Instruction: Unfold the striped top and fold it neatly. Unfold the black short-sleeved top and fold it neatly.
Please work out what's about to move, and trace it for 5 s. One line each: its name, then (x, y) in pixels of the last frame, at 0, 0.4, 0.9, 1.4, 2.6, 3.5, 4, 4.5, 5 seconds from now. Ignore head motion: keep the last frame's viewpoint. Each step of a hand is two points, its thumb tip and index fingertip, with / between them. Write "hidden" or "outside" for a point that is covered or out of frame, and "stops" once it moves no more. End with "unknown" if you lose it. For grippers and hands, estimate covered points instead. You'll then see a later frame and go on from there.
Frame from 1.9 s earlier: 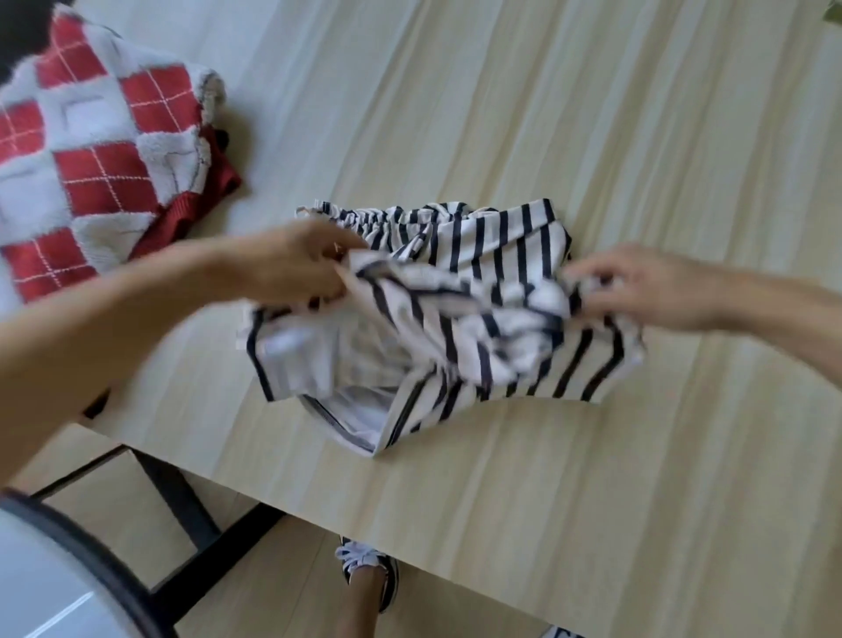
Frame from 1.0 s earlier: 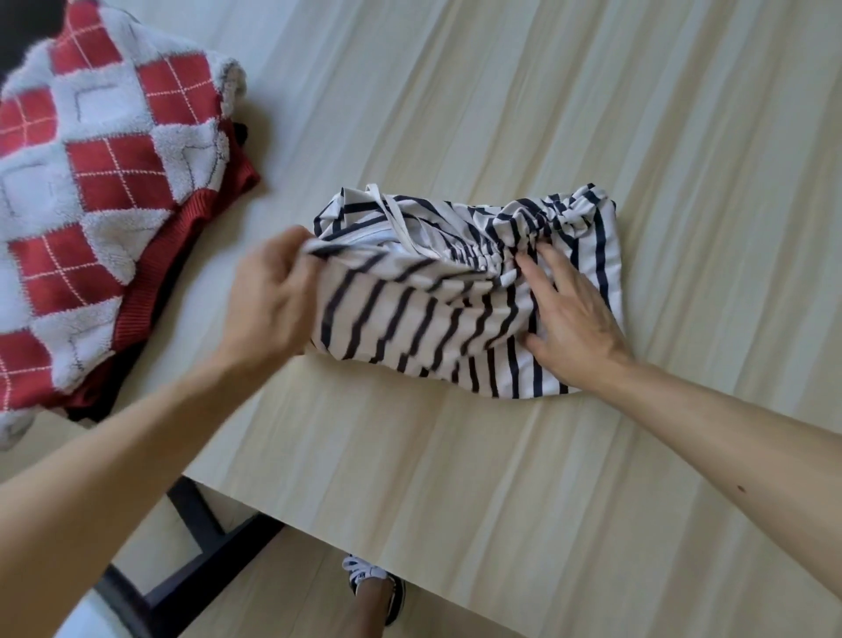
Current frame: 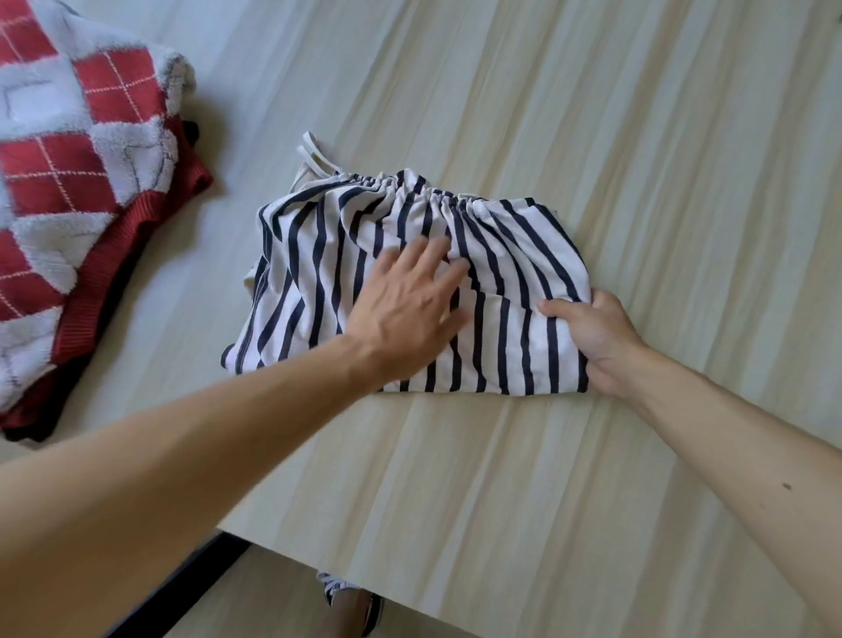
black and white striped top: (414, 283) (408, 281) (329, 288) (342, 290) outside outside stops
left hand: (459, 308)/(458, 261) (412, 334)/(407, 273) (260, 281)/(221, 264) (318, 341)/(231, 287) outside outside outside unknown
right hand: (533, 307)/(543, 301) (501, 267)/(497, 238) (296, 293)/(276, 247) (345, 249)/(413, 186) outside outside outside unknown

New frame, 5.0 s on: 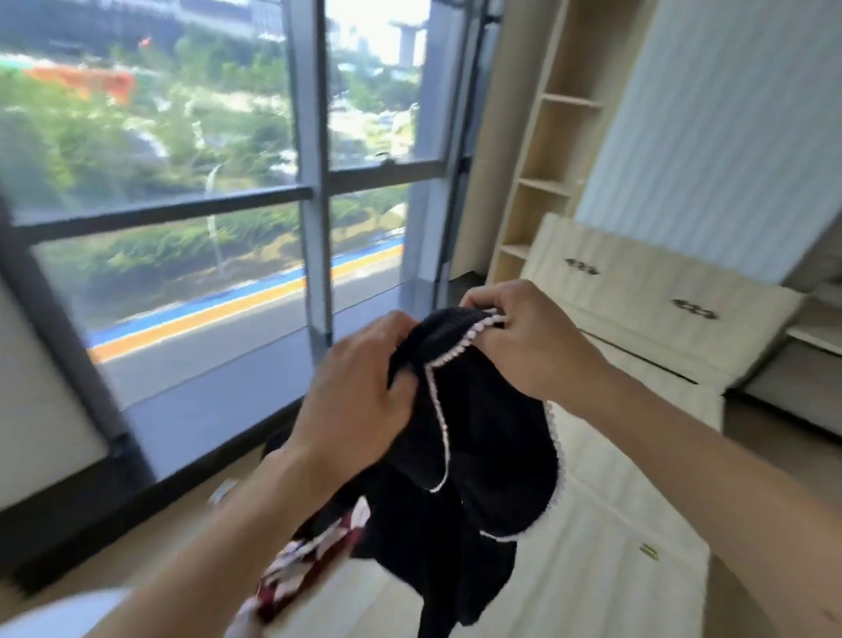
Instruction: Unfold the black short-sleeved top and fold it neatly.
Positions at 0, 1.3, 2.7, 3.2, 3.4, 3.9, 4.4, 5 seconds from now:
black short-sleeved collared top: (454, 467) outside (565, 582) (484, 619) (474, 624) (479, 626) (489, 630) (485, 634)
left hand: (413, 366)/(427, 340) (691, 140)/(716, 166) (505, 477)/(498, 489) (470, 581)/(474, 554) outside/(455, 601) outside/(492, 598) outside/(507, 603) outside
right hand: (473, 332)/(468, 347) outside outside/(648, 600) (539, 591)/(554, 579) outside/(508, 623) outside outside outside

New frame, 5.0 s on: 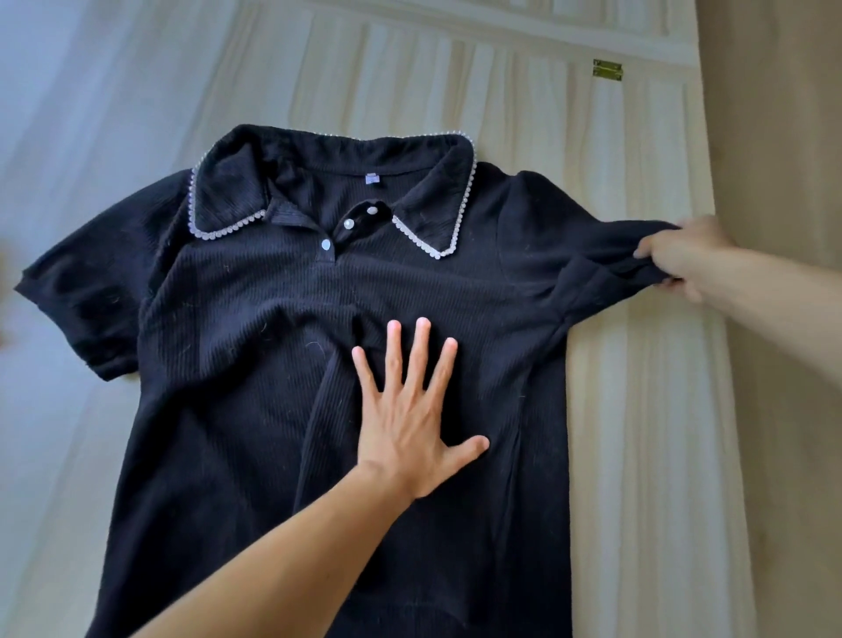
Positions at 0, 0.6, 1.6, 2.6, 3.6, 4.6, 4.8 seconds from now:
black short-sleeved collared top: (353, 381) (359, 389) (344, 382) (360, 379) (337, 471) (342, 468) (299, 490)
left hand: (485, 437)/(447, 342) (207, 336)/(140, 298) (307, 299)/(293, 245) (271, 265)/(279, 253) (187, 572)/(174, 505) (376, 515)/(374, 424) (342, 454)/(347, 401)
right hand: (633, 255)/(639, 239) (425, 299)/(435, 243) (327, 213)/(356, 218) (437, 249)/(432, 172) (444, 596)/(479, 541) (466, 460)/(496, 435) (395, 459)/(422, 393)

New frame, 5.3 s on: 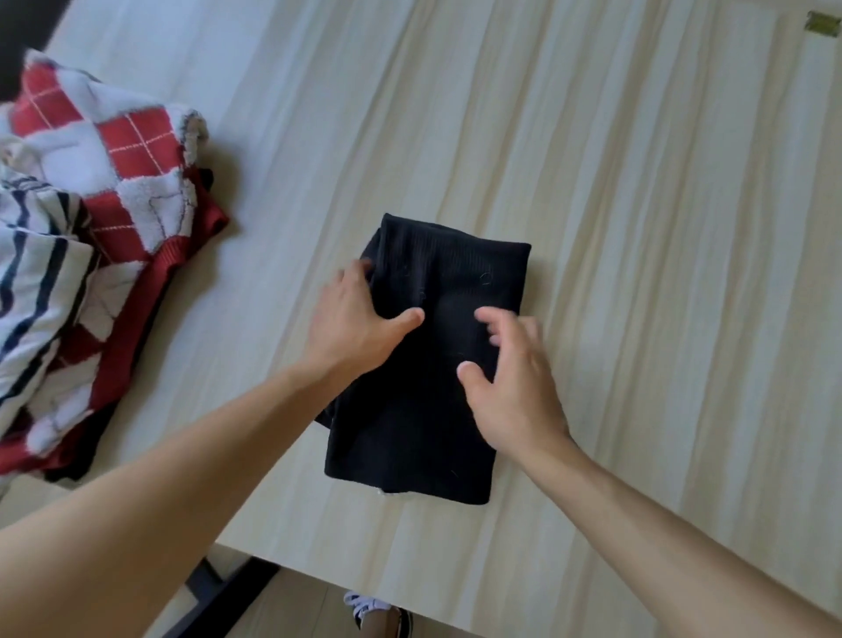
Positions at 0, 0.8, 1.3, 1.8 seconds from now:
black short-sleeved collared top: (428, 362) (414, 389) outside outside
left hand: (425, 305)/(371, 261) (365, 403)/(352, 392) outside outside
right hand: (465, 362)/(490, 302) (422, 313)/(418, 287) outside outside

